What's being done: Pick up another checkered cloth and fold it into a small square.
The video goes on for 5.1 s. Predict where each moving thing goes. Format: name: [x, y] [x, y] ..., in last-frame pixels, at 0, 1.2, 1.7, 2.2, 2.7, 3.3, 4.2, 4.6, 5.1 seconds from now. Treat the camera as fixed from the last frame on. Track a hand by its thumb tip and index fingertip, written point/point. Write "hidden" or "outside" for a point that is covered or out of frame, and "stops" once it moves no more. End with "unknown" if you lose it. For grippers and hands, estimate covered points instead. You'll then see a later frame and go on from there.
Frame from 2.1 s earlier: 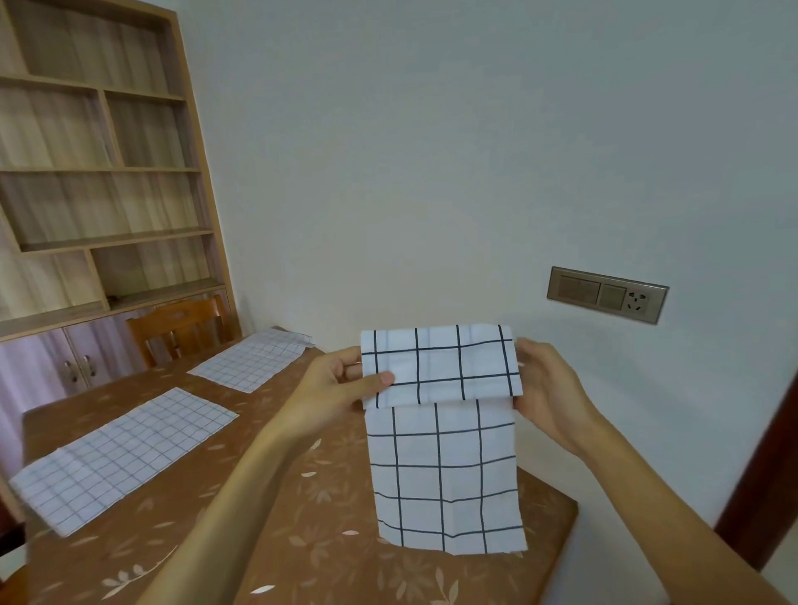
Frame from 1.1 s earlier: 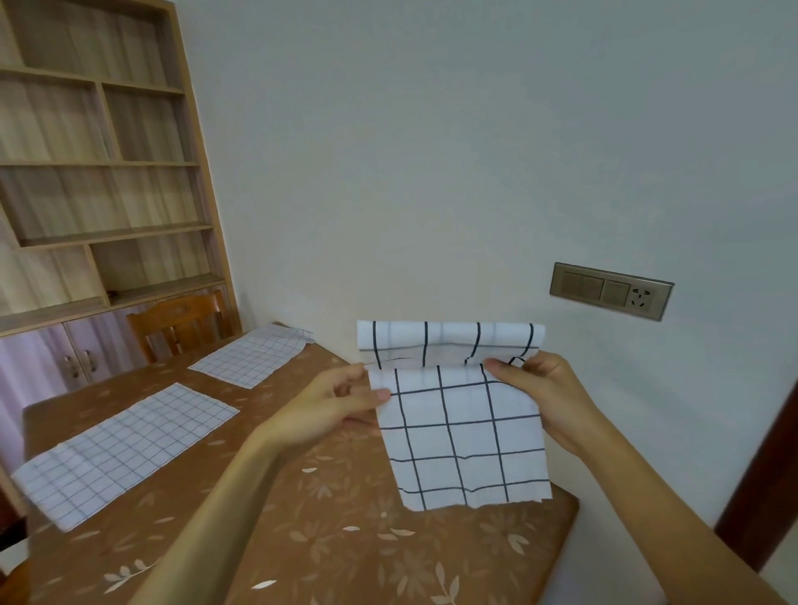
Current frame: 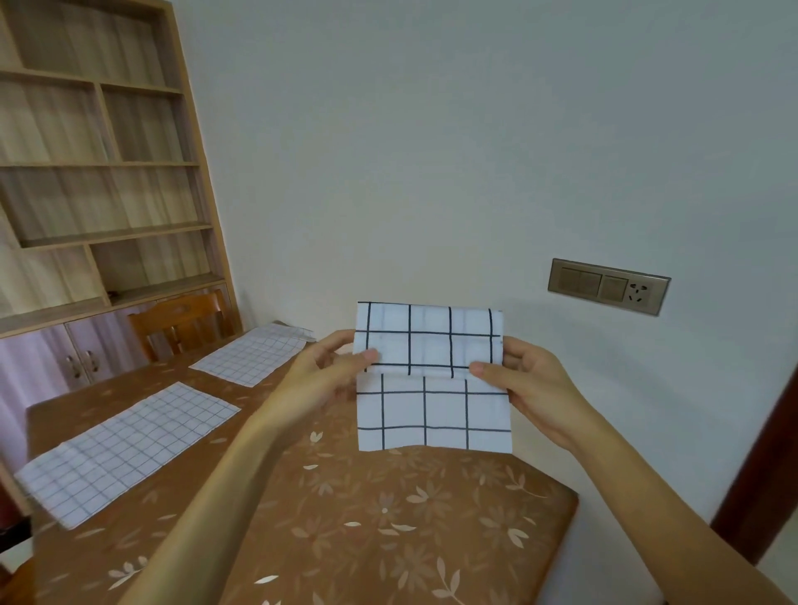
white checkered cloth: [431, 377] [434, 358] [427, 396] [437, 381] [432, 408] [447, 448] [463, 575] [479, 601] [477, 602]
left hand: [374, 356]/[378, 338] [378, 365]/[376, 340] [408, 384]/[418, 377] [405, 395]/[418, 367] [411, 396]/[413, 392] [426, 443]/[424, 448] [459, 582]/[445, 576] outside/[464, 598] outside/[463, 594]
right hand: [474, 369]/[469, 344] [502, 345]/[457, 355] [438, 394]/[427, 373] [463, 386]/[448, 373] [462, 376]/[448, 375] [460, 435]/[454, 417] [474, 558]/[475, 577] [484, 583]/[488, 591] outside/[482, 589]

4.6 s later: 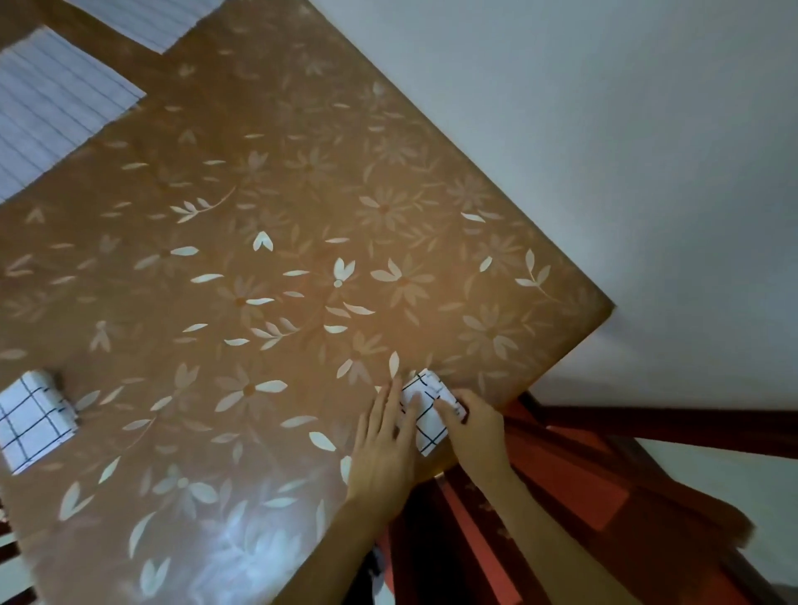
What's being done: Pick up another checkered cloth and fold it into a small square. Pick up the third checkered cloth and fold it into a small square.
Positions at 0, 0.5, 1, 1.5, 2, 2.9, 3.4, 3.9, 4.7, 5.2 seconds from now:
left hand: [423, 451]/[412, 401] [431, 433]/[414, 391] [423, 428]/[413, 390] [316, 497]/[320, 481] outside outside outside outside outside outside
right hand: [438, 400]/[441, 406] [441, 437]/[437, 393] [446, 421]/[446, 388] [377, 480]/[375, 454] outside outside outside outside outside outside

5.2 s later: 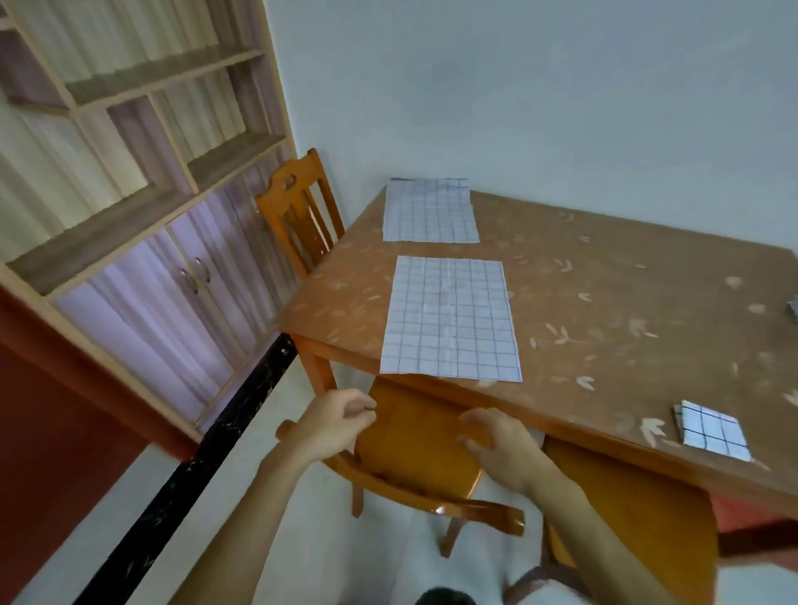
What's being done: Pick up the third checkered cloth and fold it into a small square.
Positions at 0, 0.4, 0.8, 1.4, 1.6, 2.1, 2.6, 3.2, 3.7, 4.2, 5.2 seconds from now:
white checkered cloth: [450, 316] [450, 316] [450, 316] [449, 327] [451, 329] [456, 294] [436, 231] [415, 240] [439, 228] [421, 220] [447, 249]
left hand: [372, 409]/[378, 402] [406, 339]/[411, 338] [416, 294]/[419, 297] [420, 279]/[403, 272] [419, 285]/[403, 279] [425, 246]/[420, 248] [436, 197]/[434, 180] [410, 198]/[430, 151] [419, 170]/[422, 179] [429, 163]/[424, 173] [406, 219]/[414, 215]
right hand: [460, 436]/[457, 415] [470, 372]/[473, 364] [481, 306]/[482, 303] [494, 290]/[507, 289] [489, 290]/[501, 290] [498, 255]/[501, 249] [446, 200]/[443, 183] [443, 201]/[438, 188] [460, 201]/[453, 190] [446, 136]/[472, 90] [509, 116]/[508, 127]

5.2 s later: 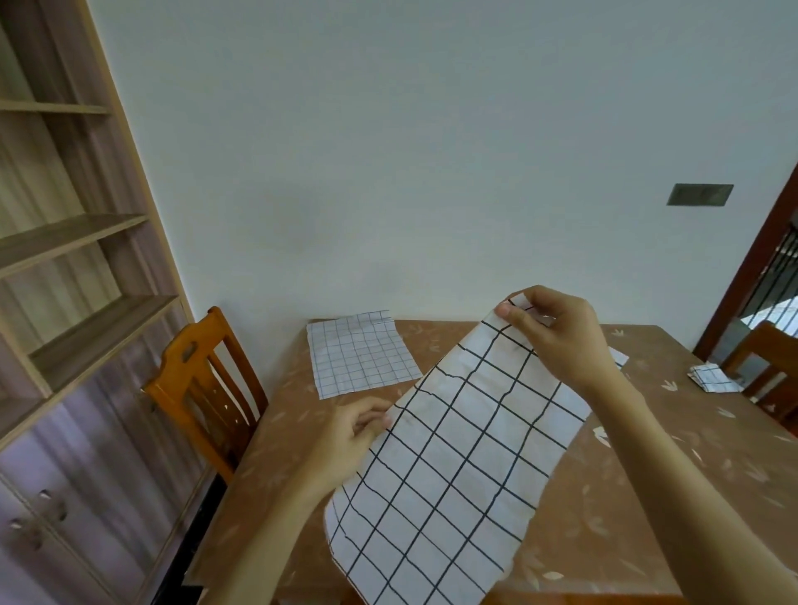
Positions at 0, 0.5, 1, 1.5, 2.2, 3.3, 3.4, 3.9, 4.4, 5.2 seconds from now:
white checkered cloth: [461, 455] [441, 443] [447, 429] [436, 441] [443, 433] [442, 452] [439, 456] [428, 443] [452, 436] [438, 433]
left hand: [393, 419]/[402, 413] [422, 426]/[421, 391] [412, 380]/[415, 361] [399, 372]/[411, 369] [387, 360]/[401, 367] [362, 367]/[384, 363] [362, 364]/[382, 368] [373, 358]/[373, 331] [389, 378]/[384, 371] [375, 359]/[385, 347]
right hand: [501, 304]/[502, 314] [473, 298]/[478, 305] [477, 324]/[525, 289] [477, 369]/[486, 336] [502, 338]/[494, 361] [509, 380]/[490, 382] [514, 375]/[488, 381] [468, 411]/[459, 383] [482, 382]/[478, 365] [510, 367]/[484, 353]

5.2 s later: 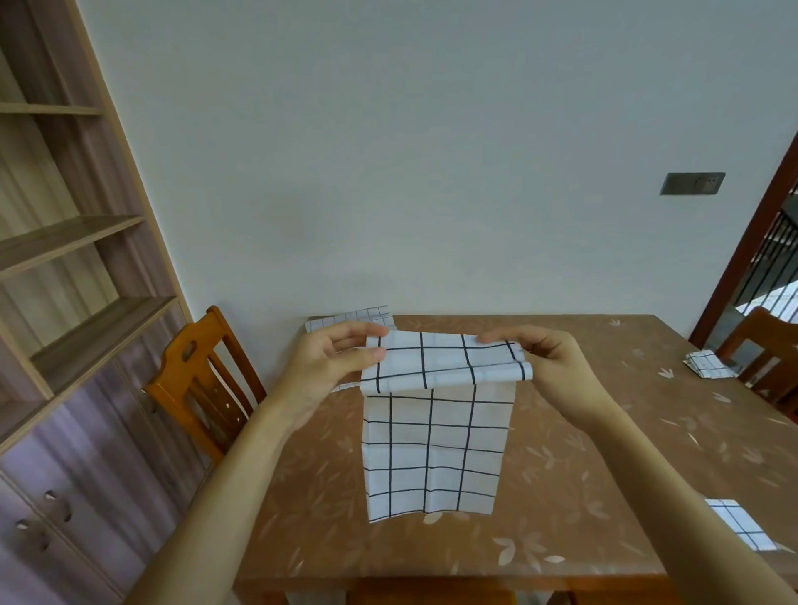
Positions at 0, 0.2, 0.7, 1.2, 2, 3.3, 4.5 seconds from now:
white checkered cloth: [439, 418] [435, 407] [446, 391] [450, 401] [446, 394] [441, 406] [437, 404]
left hand: [375, 348]/[385, 336] [381, 338]/[383, 311] [397, 357]/[399, 327] [403, 344]/[407, 326] [390, 318]/[398, 337] [393, 364]/[388, 327] [387, 349]/[390, 320]
right hand: [508, 352]/[482, 339] [521, 322]/[476, 335] [485, 354]/[482, 336] [498, 342]/[492, 340] [504, 324]/[525, 367] [484, 350]/[474, 353] [502, 356]/[481, 325]

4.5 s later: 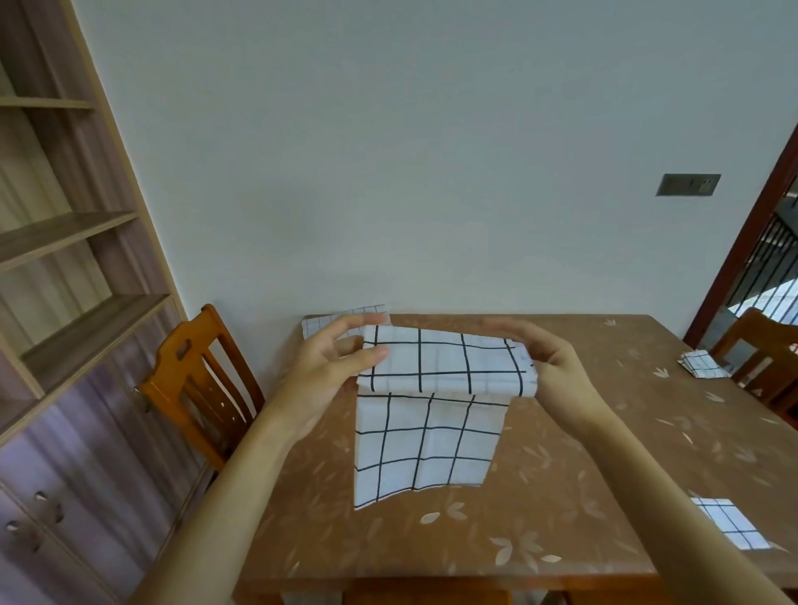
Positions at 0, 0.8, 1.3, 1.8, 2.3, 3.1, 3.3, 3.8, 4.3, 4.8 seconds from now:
white checkered cloth: [436, 405] [441, 396] [453, 404] [448, 384] [434, 371] [409, 365] [405, 372] [430, 392] [427, 414] [428, 416]
left hand: [386, 350]/[390, 320] [400, 360]/[380, 320] [364, 363]/[391, 362] [405, 395]/[407, 371] [435, 405]/[429, 365] [415, 403]/[434, 377] [418, 391]/[429, 378] [433, 400]/[433, 381] [422, 404]/[427, 390] [429, 401]/[433, 385]
right hand: [502, 357]/[482, 326] [481, 357]/[473, 340] [500, 362]/[485, 356] [518, 316]/[464, 336] [441, 396]/[438, 366] [413, 410]/[409, 377] [440, 399]/[418, 378] [445, 394]/[444, 400] [451, 412]/[436, 405] [460, 408]/[441, 396]

